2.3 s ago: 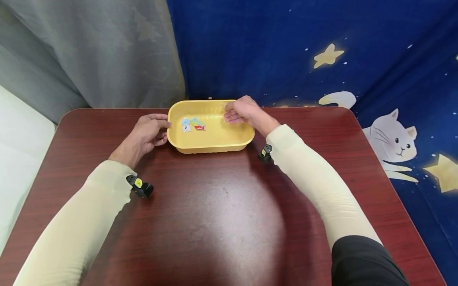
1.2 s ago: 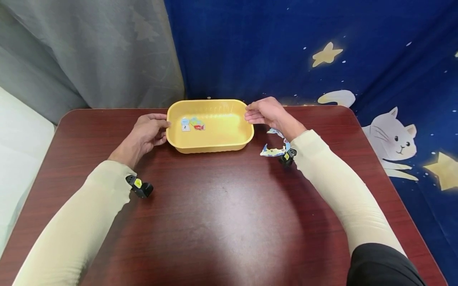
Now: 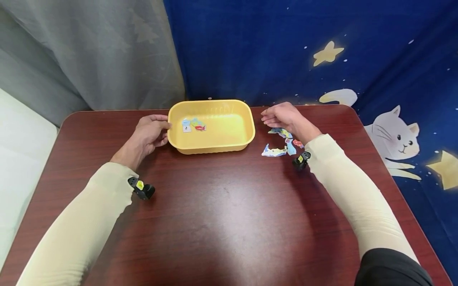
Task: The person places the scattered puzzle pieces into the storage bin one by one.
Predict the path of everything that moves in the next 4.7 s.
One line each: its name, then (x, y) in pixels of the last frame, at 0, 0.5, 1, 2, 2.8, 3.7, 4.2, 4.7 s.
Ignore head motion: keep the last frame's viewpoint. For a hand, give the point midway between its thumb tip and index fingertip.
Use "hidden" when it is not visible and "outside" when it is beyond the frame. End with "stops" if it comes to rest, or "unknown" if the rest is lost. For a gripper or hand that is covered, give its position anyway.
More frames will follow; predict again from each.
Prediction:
long yellow-green and blue puzzle piece: (281, 132) (281, 132) (281, 132) (281, 132) (280, 132) (280, 130) (278, 124) (271, 117)
right hand: (259, 114) (269, 116) (279, 121) (279, 129) (278, 131) (279, 129) (278, 123) (272, 115)

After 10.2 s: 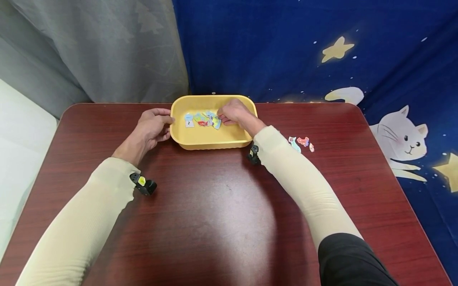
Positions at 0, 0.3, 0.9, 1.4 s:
right hand: (214, 115) (215, 114) (221, 108) (232, 104)

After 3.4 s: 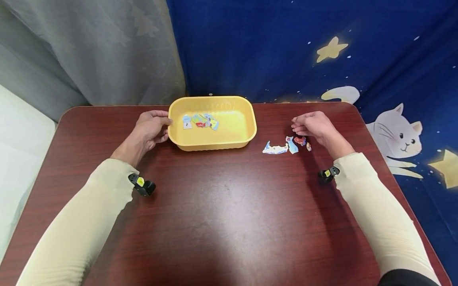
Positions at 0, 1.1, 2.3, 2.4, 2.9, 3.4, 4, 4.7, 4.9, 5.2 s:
small red puzzle piece: (300, 141) (300, 141) (298, 139) (298, 139) (300, 138) (298, 130) (292, 122) (282, 114) (279, 112) (273, 111)
right hand: (291, 121) (298, 133) (296, 139) (296, 139) (298, 136) (298, 125) (294, 118) (284, 109) (280, 107) (275, 105)

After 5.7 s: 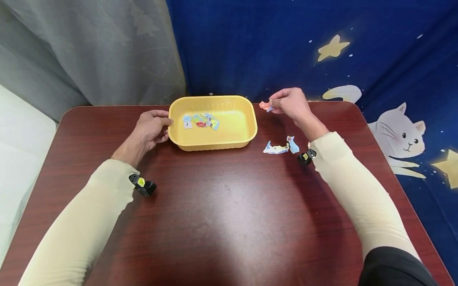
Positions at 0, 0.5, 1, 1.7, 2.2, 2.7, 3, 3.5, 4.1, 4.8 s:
small red puzzle piece: (266, 106) (255, 106) (241, 106) (227, 108) (221, 112) (219, 114) stops
right hand: (267, 100) (254, 101) (240, 101) (226, 103) (220, 107) (220, 109) (219, 110) (219, 111) (220, 109) (223, 105)

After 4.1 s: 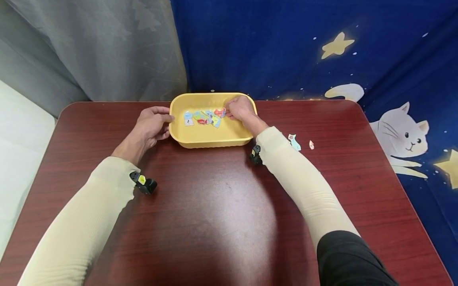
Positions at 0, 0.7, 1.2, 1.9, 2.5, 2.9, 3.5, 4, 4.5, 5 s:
right hand: (222, 106) (225, 103) (231, 96) (251, 104) (268, 111) (280, 117) (290, 130) (289, 135) stops

